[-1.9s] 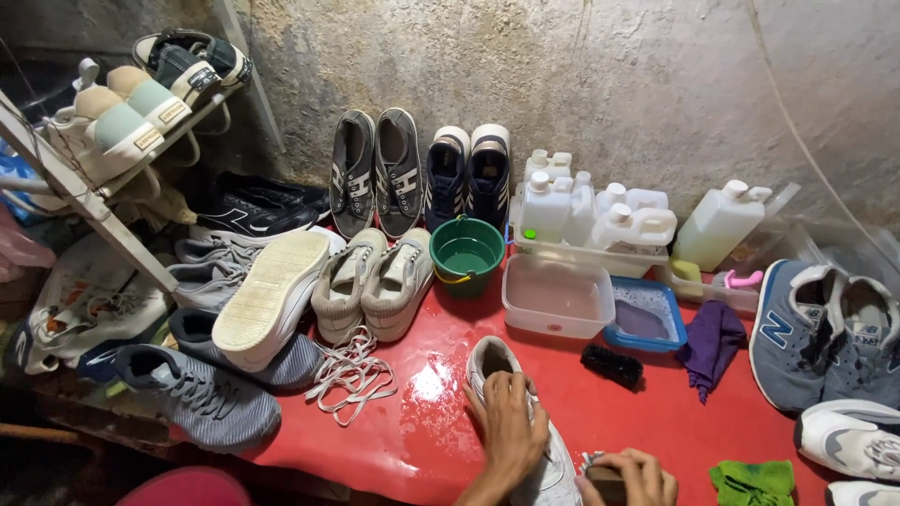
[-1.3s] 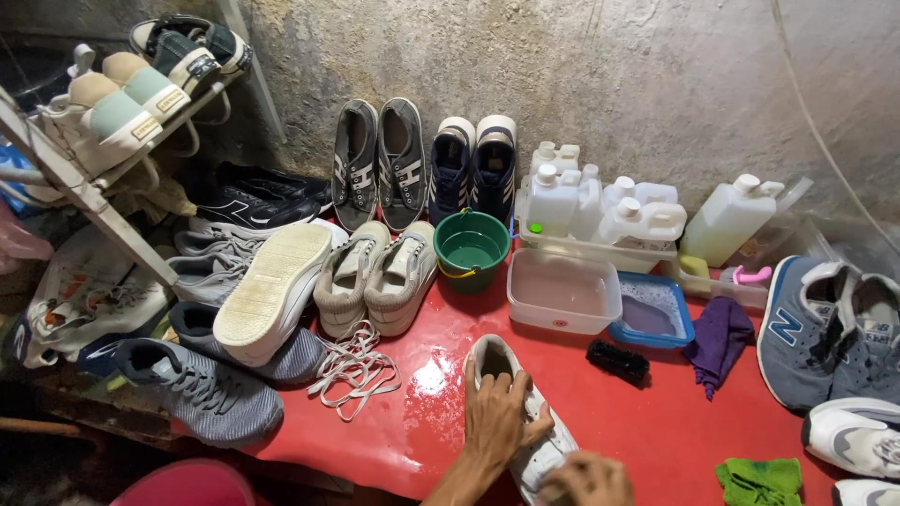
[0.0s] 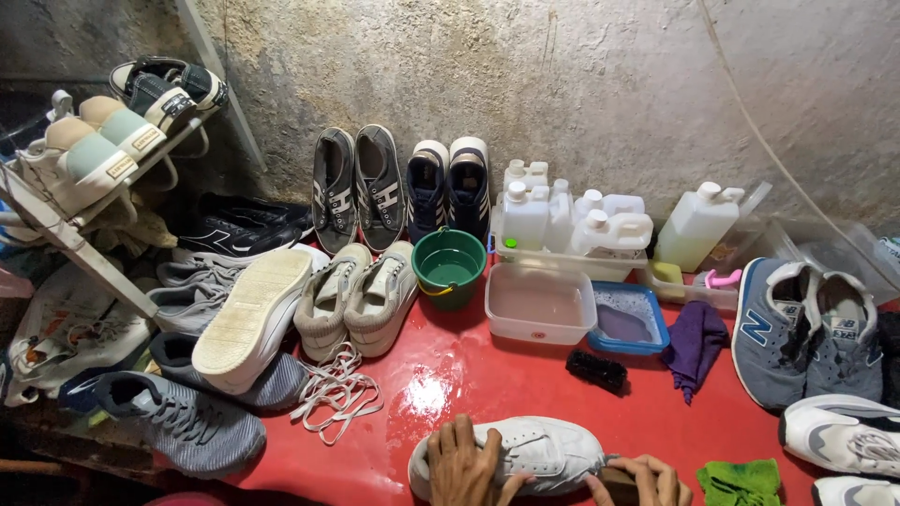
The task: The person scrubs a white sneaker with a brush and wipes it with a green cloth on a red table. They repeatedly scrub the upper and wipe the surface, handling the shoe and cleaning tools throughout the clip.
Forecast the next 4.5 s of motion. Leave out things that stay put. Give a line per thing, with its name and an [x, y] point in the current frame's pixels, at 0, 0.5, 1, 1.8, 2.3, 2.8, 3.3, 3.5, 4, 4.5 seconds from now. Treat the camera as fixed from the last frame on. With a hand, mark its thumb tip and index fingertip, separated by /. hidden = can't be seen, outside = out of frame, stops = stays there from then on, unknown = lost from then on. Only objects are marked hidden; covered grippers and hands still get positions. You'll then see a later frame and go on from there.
wooden scrub brush: [619, 481] [592, 475] [578, 492] [651, 412] [659, 425] stops
green cloth: [740, 484] [740, 484] [740, 484] [740, 484] [741, 505] [582, 446] [574, 425] [578, 438] [564, 428] [546, 422]
left hand: [531, 473]/[487, 439] [539, 469]/[508, 435] [534, 450]/[500, 447] [531, 450]/[498, 444] [527, 453]/[500, 439] [532, 447]/[510, 433] [530, 447]/[503, 429] [533, 449]/[505, 428] [536, 451]/[497, 431] [543, 462]/[497, 447]
right hand: [588, 471]/[611, 463] [567, 474]/[588, 459] [542, 494]/[566, 476] [617, 420]/[638, 405] outside/[728, 484] [589, 485]/[553, 418] [535, 412]/[528, 395] [555, 459]/[550, 423] [540, 426]/[519, 419] [557, 418]/[541, 414]

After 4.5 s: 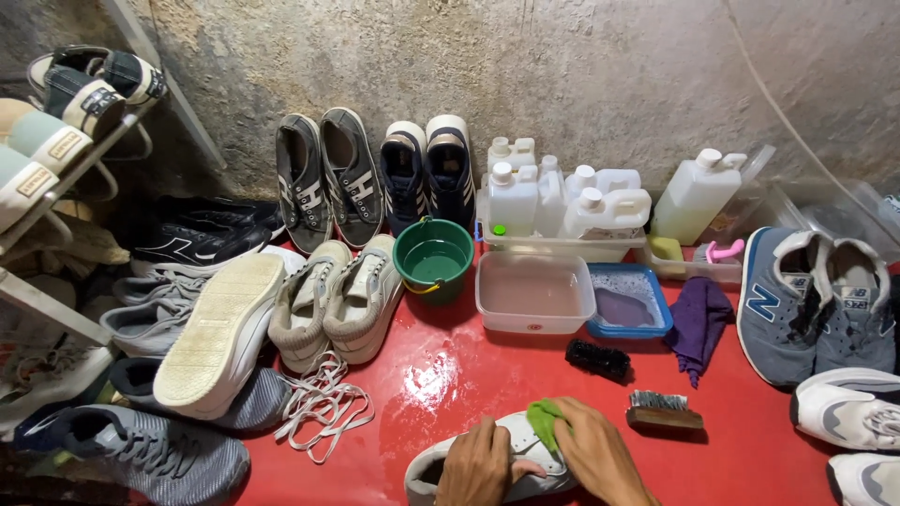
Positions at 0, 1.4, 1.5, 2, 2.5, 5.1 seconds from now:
white laceless sneaker: [498, 460] [510, 472] [510, 470] [508, 471] [514, 472] [495, 447]
green cloth: [548, 424] [582, 457] [602, 467] [565, 451] hidden hidden
left hand: [548, 467]/[498, 452] [544, 457]/[501, 464] [543, 456]/[501, 464] [535, 449]/[501, 454] [534, 446]/[501, 463] [492, 407]/[485, 410]
right hand: [560, 417]/[543, 412] [558, 444]/[539, 431] [587, 460]/[566, 438] [516, 433]/[528, 440] unknown

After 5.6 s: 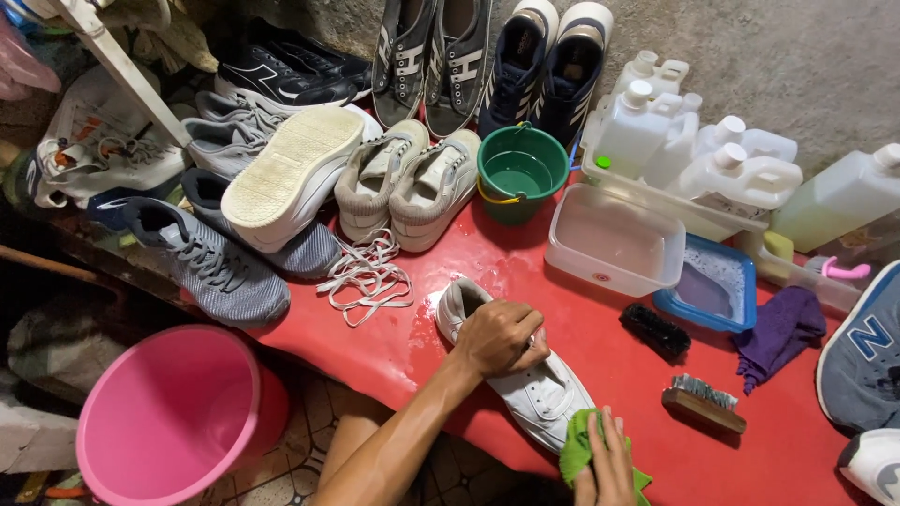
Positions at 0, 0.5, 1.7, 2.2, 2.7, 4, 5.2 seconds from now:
white laceless sneaker: [517, 368] [513, 367] [515, 366] [521, 372] [529, 383] [541, 363] hidden
wooden scrub brush: [703, 405] [703, 405] [703, 405] [703, 405] [703, 405] [700, 397] [768, 232]
green cloth: [596, 453] [583, 417] [591, 443] [779, 499] [812, 463] stops
left hand: [535, 335]/[527, 333] [537, 336]/[525, 337] [537, 335]/[525, 336] [540, 334]/[530, 329] [484, 377]/[488, 356] [499, 353]/[501, 333] unknown
right hand: [588, 466]/[598, 419] [576, 400]/[574, 364] [565, 421]/[577, 389] [826, 490]/[839, 445] [624, 457]/[647, 416] [690, 394]/[744, 402] [746, 249]/[790, 220]

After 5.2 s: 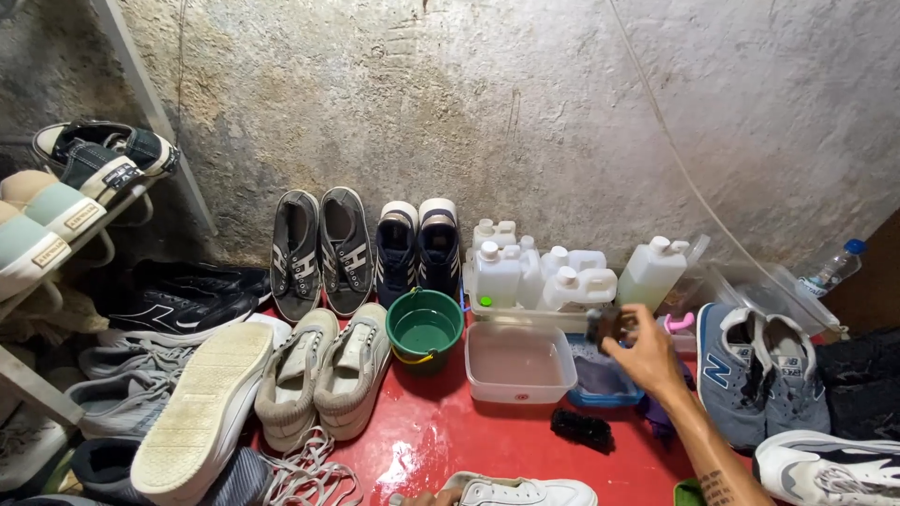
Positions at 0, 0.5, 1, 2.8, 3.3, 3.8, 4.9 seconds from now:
white laceless sneaker: hidden hidden [501, 500] hidden hidden outside outside
wooden scrub brush: [610, 327] [623, 353] [651, 377] hidden hidden outside outside
right hand: [604, 343]/[620, 313] [613, 367]/[638, 347] [641, 394]/[669, 378] unknown

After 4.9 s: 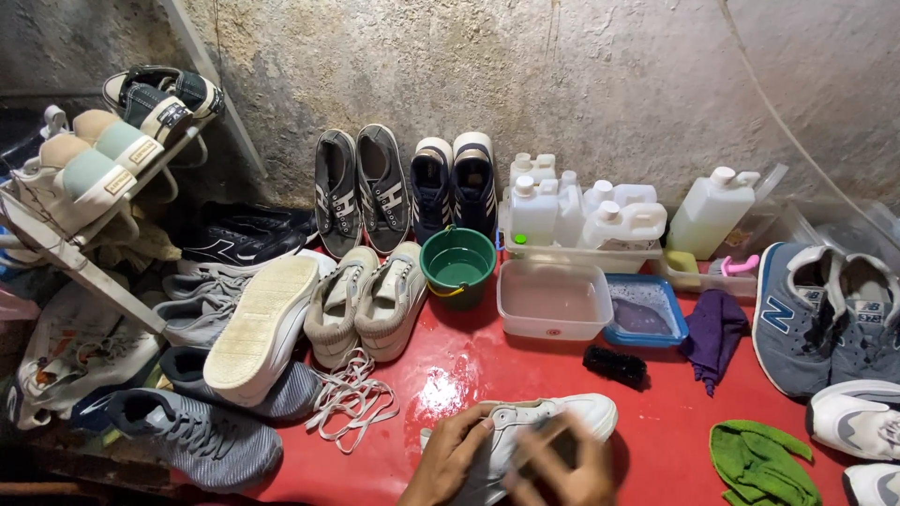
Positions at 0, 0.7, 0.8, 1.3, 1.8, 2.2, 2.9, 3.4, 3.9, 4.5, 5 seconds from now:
white laceless sneaker: [523, 439] [525, 435] [524, 436] [522, 435] [522, 445] [520, 447] [522, 452] [523, 458] [521, 451] stops
wooden scrub brush: [546, 450] [521, 454] [536, 447] [527, 440] [522, 471] [524, 459] [528, 472] [544, 488] [562, 478] [564, 478] [555, 475]
left hand: [492, 420]/[509, 414] [491, 423]/[506, 418] [493, 423]/[508, 420] [490, 422]/[505, 420] [489, 425]/[506, 421] [489, 422]/[497, 416] [496, 427]/[501, 428] [502, 433]/[508, 433] stops
right hand: [514, 476]/[519, 435] [520, 484]/[518, 443] [509, 467]/[530, 432] [512, 466]/[525, 428] [502, 491]/[503, 462] [496, 479]/[507, 443] [504, 504]/[504, 464] outside/[519, 485] [532, 500]/[540, 458] outside/[543, 465] [522, 502]/[525, 468]

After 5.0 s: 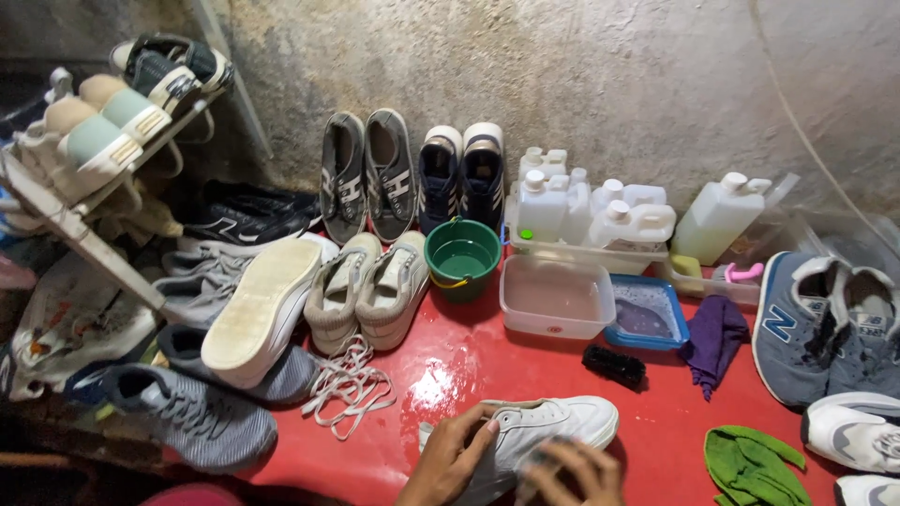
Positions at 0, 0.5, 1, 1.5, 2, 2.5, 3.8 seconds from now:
wooden scrub brush: [551, 471] [566, 451] [565, 428] [528, 448] [502, 473] [502, 477] [547, 460]
right hand: [517, 495]/[522, 462] [534, 463]/[551, 431] [535, 447]/[551, 418] [518, 451]/[528, 426] [500, 457]/[491, 462] [487, 469]/[484, 470] [514, 468]/[529, 444]

